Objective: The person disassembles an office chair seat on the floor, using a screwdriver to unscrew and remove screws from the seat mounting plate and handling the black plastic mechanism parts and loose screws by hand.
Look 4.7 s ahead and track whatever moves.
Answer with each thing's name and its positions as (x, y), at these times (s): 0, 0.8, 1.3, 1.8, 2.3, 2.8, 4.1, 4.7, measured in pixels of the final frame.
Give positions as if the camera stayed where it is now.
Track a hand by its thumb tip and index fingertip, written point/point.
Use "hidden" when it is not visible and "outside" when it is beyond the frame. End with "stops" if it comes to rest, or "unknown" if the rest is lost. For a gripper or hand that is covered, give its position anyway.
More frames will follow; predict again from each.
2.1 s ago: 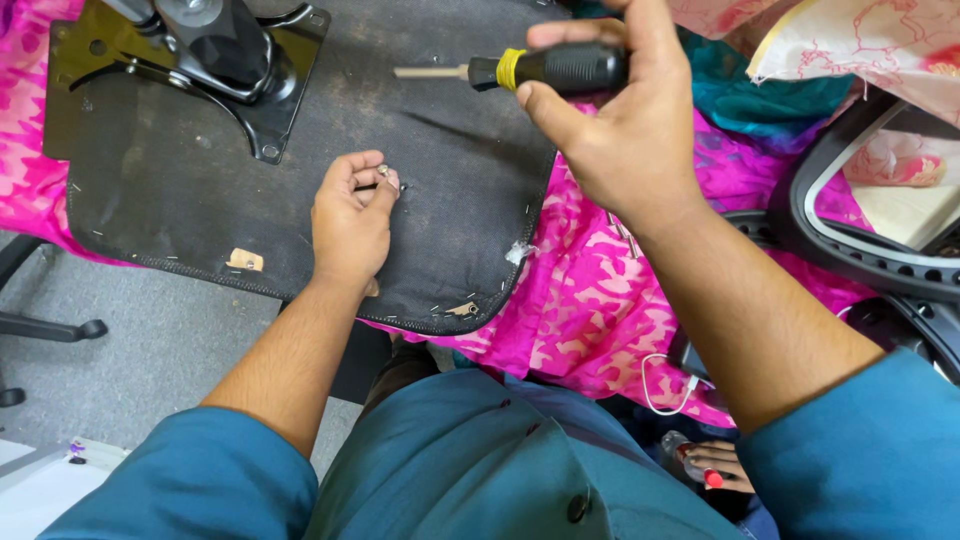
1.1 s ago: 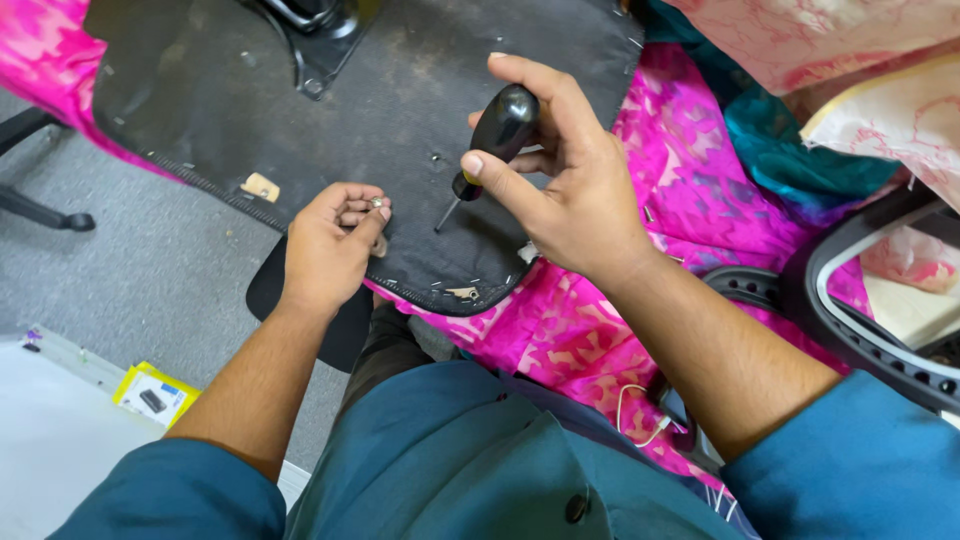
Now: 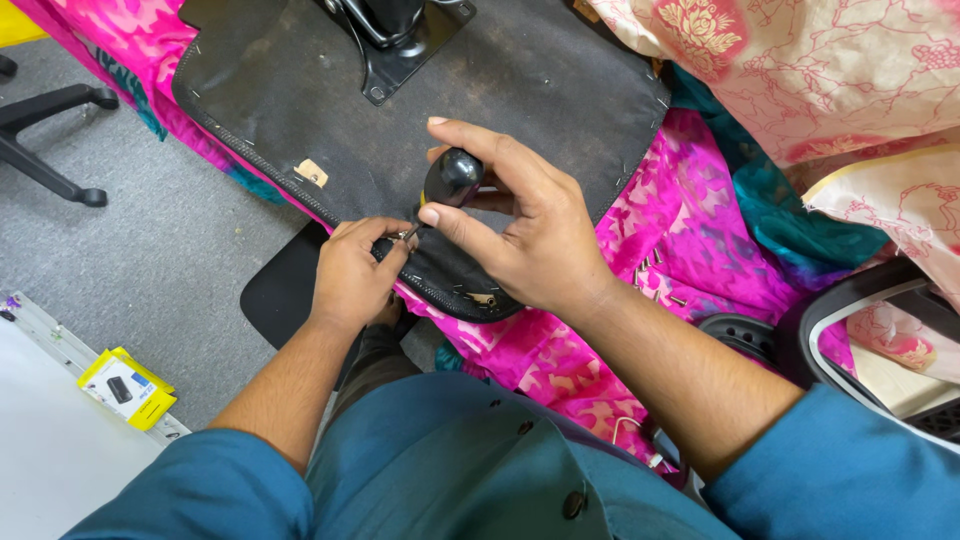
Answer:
black and yellow screwdriver: (442, 187) (382, 203) (379, 205) (382, 216) (375, 222) (386, 230) (394, 201) (420, 195)
left hand: (407, 243)/(408, 229) (414, 247)/(408, 227) (412, 242)/(396, 231) (410, 245)/(408, 222) (408, 246)/(411, 234) (418, 245)/(423, 222) (417, 218)/(380, 118) (435, 233)/(358, 110)
right hand: (430, 216)/(435, 126) (365, 237)/(333, 132) (352, 227)/(325, 152) (349, 224)/(314, 172) (351, 236)/(317, 179) (356, 242)/(320, 178) (388, 222)/(355, 184) (366, 222)/(403, 158)

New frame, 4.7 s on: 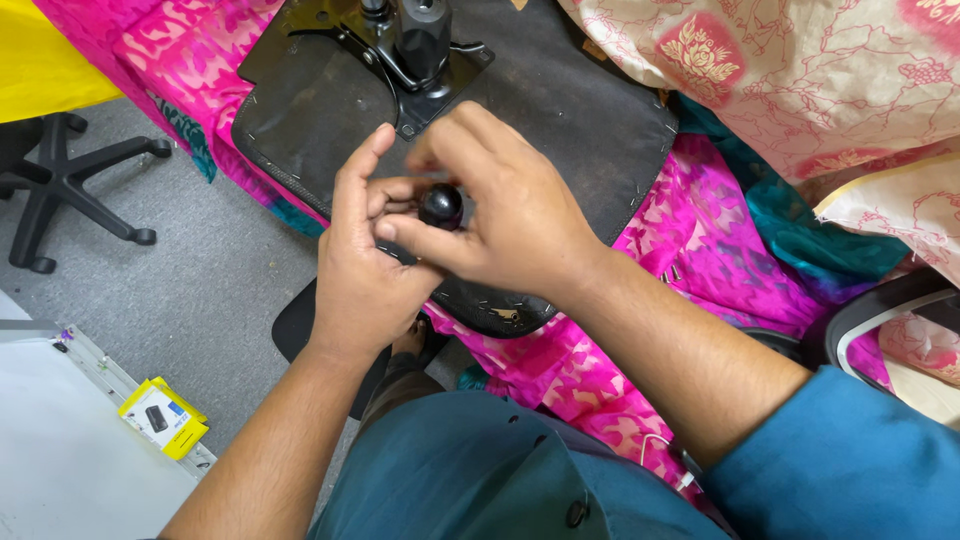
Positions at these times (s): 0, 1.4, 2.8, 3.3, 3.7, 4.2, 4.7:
black and yellow screwdriver: (438, 207) (436, 207) (434, 214) (427, 222) (422, 208) (420, 216) (426, 205)
left hand: (452, 244)/(382, 134) (461, 240)/(403, 176) (430, 208)/(406, 196) (425, 208)/(425, 178) (437, 202)/(394, 148) (420, 208)/(404, 140) (443, 204)/(402, 145)
right hand: (391, 230)/(423, 173) (400, 227)/(446, 189) (412, 235)/(425, 196) (426, 243)/(398, 205) (422, 230)/(412, 188) (431, 239)/(398, 193) (429, 224)/(461, 184)

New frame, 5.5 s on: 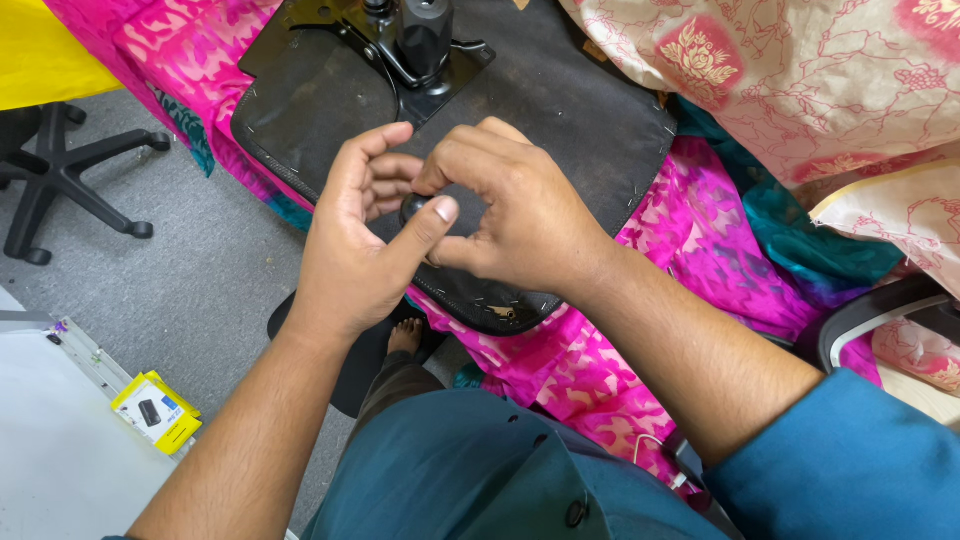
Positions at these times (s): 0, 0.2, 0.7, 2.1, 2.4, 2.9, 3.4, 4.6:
black and yellow screwdriver: (418, 210) (427, 205) (414, 212) (429, 203) (434, 197) (427, 206) (432, 198) (425, 210)
left hand: (442, 205)/(410, 133) (450, 209)/(408, 136) (409, 201)/(407, 136) (432, 192)/(422, 127) (443, 199)/(416, 139) (416, 191)/(392, 96) (443, 203)/(404, 128) (439, 214)/(423, 162)
right hand: (429, 237)/(433, 193) (433, 228)/(455, 185) (434, 231)/(393, 177) (427, 221)/(408, 186) (430, 215)/(448, 174) (434, 238)/(388, 182) (422, 208)/(442, 172) (418, 223)/(438, 188)

